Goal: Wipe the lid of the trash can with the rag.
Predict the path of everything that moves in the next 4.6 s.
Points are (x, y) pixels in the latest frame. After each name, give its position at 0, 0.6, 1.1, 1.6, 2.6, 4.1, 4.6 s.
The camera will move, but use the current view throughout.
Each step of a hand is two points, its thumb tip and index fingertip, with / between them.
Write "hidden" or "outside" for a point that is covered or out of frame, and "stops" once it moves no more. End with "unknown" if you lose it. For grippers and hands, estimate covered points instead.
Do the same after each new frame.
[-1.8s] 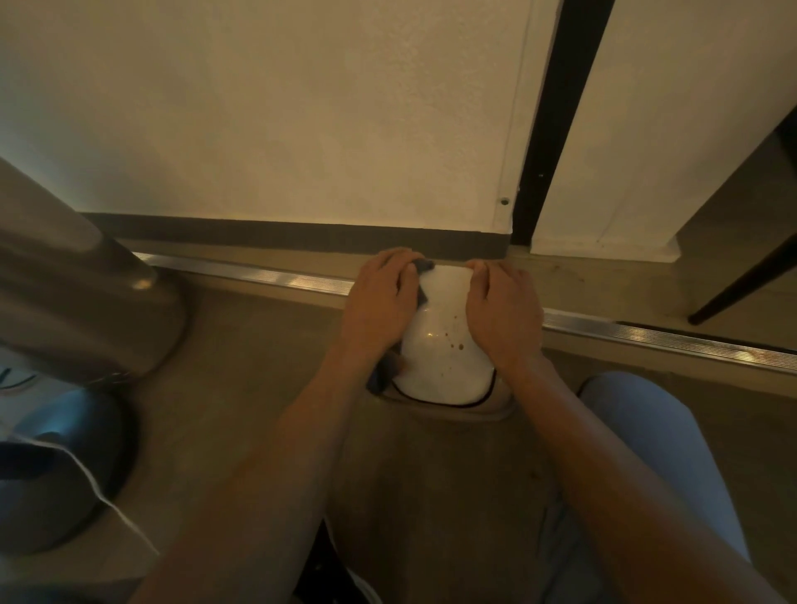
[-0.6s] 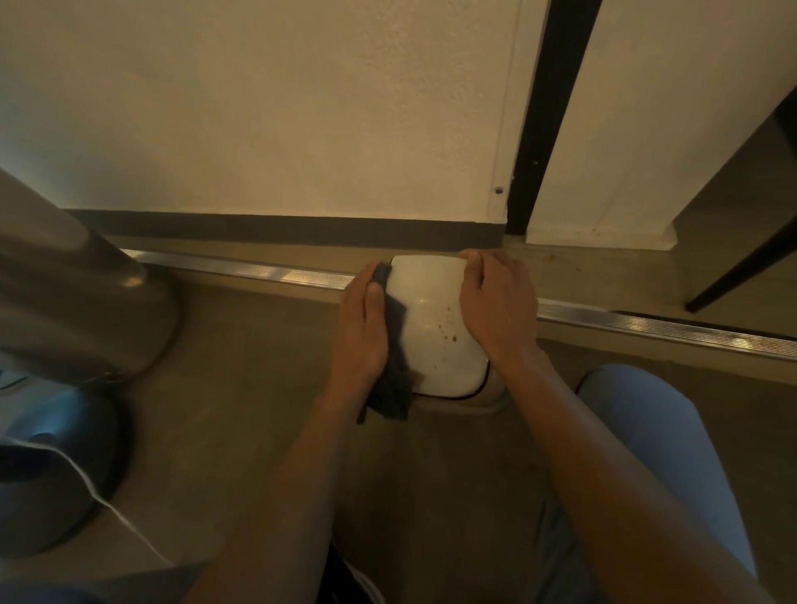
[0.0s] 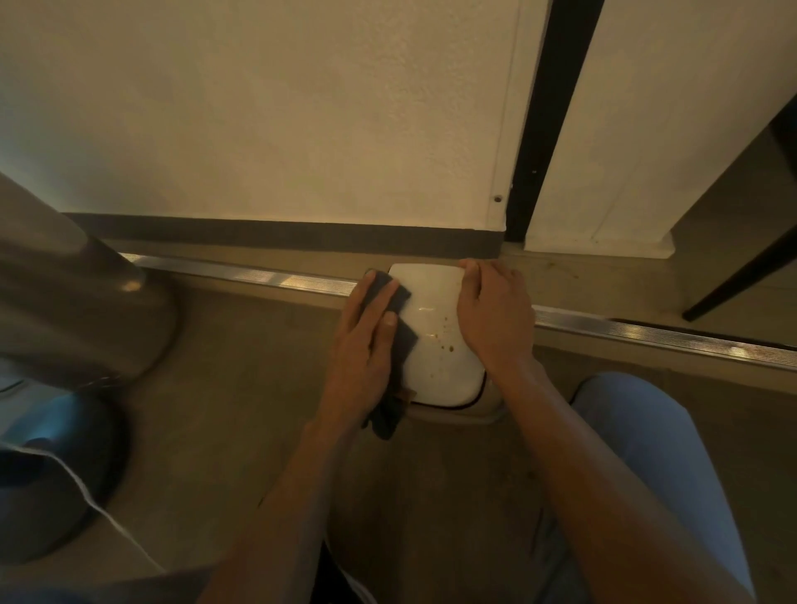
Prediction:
dark gray rag: (396, 342) (402, 333) (400, 328) (394, 355) (401, 314) (398, 326) (398, 323)
left hand: (389, 316)/(394, 287) (428, 291)/(430, 274) (390, 250)/(396, 258) (377, 310)/(374, 285) (448, 253)/(445, 267) (429, 299)/(437, 276) (418, 252)/(427, 250)

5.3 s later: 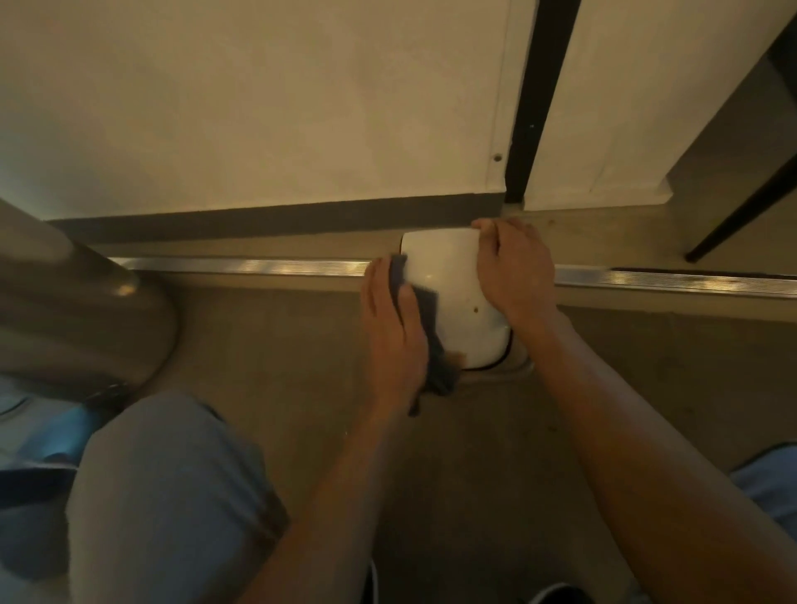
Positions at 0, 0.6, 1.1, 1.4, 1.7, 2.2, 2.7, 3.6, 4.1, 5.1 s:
dark gray rag: (423, 330) (430, 351) (431, 331) (426, 317) (441, 314) (446, 342) (432, 331) (454, 324) (437, 337) (412, 327)
left hand: (405, 291)/(390, 262) (433, 351)/(405, 313) (401, 289)/(390, 270) (391, 254)/(391, 239) (451, 315)/(430, 280) (456, 381)/(454, 341) (435, 351)/(431, 320) (461, 360)/(467, 331) (443, 362)/(447, 335) (401, 328)/(395, 304)

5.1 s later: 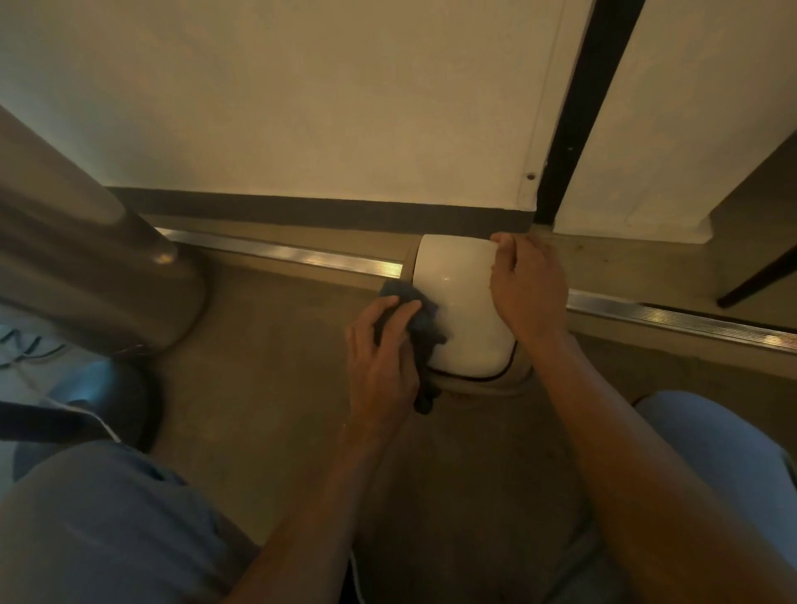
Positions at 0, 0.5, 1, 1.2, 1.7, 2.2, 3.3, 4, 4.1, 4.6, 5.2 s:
dark gray rag: (416, 329) (419, 286) (431, 303) (441, 287) (441, 294) (457, 288) (476, 276) (473, 293) (486, 286) (478, 300) (485, 309)
left hand: (404, 328)/(403, 304) (403, 226)/(418, 219) (425, 264)/(428, 242) (447, 218)/(456, 219) (442, 265)/(450, 242) (466, 232)/(475, 218) (435, 229)/(449, 218) (445, 237)/(452, 237) stops
right hand: (509, 241)/(493, 242) (510, 242)/(498, 239) (510, 242)/(499, 240) (509, 240)/(499, 240) (509, 241)/(501, 239) (552, 230)/(533, 224) (490, 214)/(492, 224) (491, 251)/(508, 238) (504, 226)/(507, 240) (489, 286)/(519, 256) (500, 293)/(530, 264)

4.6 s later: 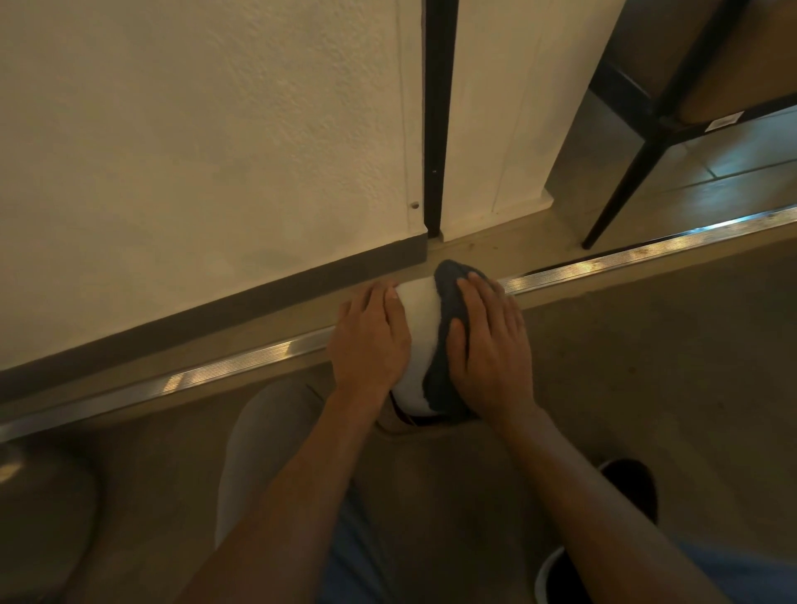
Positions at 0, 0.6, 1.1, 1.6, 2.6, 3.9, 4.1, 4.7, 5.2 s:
dark gray rag: (450, 339) (459, 343) (448, 326) (448, 314) (475, 338) (512, 383) (512, 380) (514, 347) (519, 374)
right hand: (455, 321)/(464, 283) (468, 324)/(477, 286) (454, 287)/(462, 267) (446, 258)/(447, 262) (496, 293)/(488, 276) (515, 349)/(519, 337) (514, 339)/(517, 332) (493, 299)/(497, 293) (507, 328)/(506, 321)

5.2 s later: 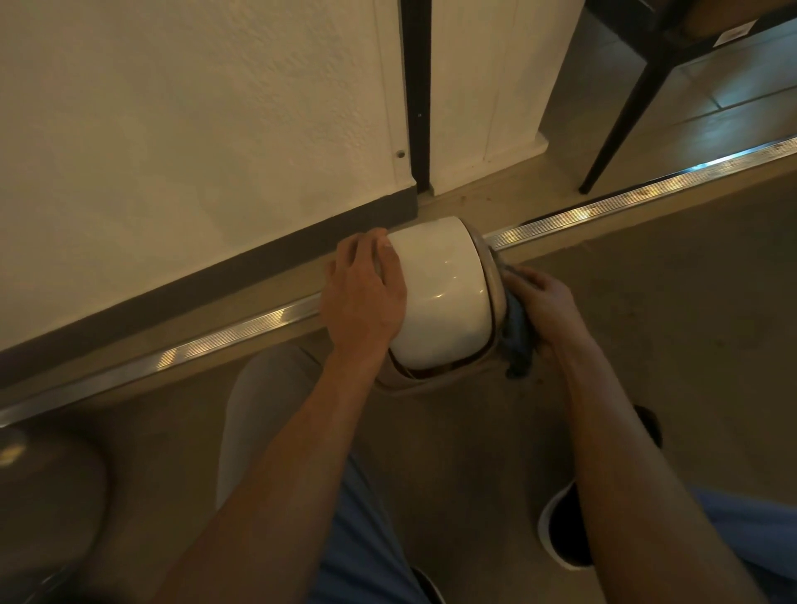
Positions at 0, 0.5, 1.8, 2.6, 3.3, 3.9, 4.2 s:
dark gray rag: (517, 324) (519, 339) (515, 291) (511, 378) (499, 377) (510, 278) (520, 321)
right hand: (503, 277)/(502, 270) (510, 300)/(508, 291) (487, 242)/(486, 239) (521, 332)/(531, 326) (523, 325)/(534, 322) (472, 227)/(470, 222) (499, 276)/(498, 270)

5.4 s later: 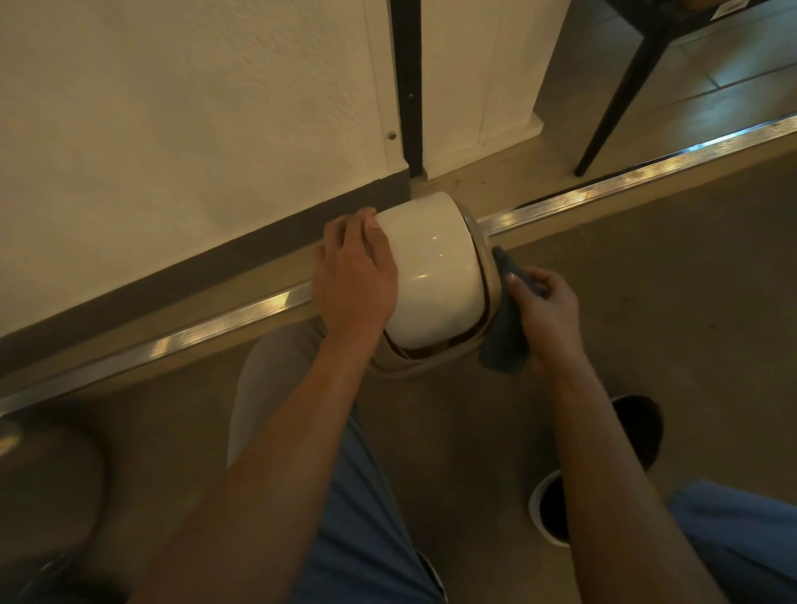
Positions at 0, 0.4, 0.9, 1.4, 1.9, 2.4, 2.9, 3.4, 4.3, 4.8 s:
dark gray rag: (507, 319) (473, 301) (461, 254) (412, 241) (414, 260) (414, 273) (389, 267) (376, 270) (360, 298) (371, 313)
left hand: (365, 224)/(366, 212) (365, 223)/(366, 210) (364, 222)/(366, 209) (351, 222)/(353, 214) (362, 213)/(361, 198) (394, 215)/(382, 196) (390, 189)/(393, 202) (376, 199)/(386, 204) (324, 260)/(337, 256) (330, 283)/(330, 266)
right hand: (509, 277)/(521, 267) (453, 330)/(466, 313) (452, 288)/(464, 266) (397, 188)/(378, 183) (422, 211)/(395, 199) (425, 200)/(414, 184) (421, 219)/(414, 208) (421, 220)/(415, 209) (410, 222)/(409, 219) (409, 222)/(409, 216)

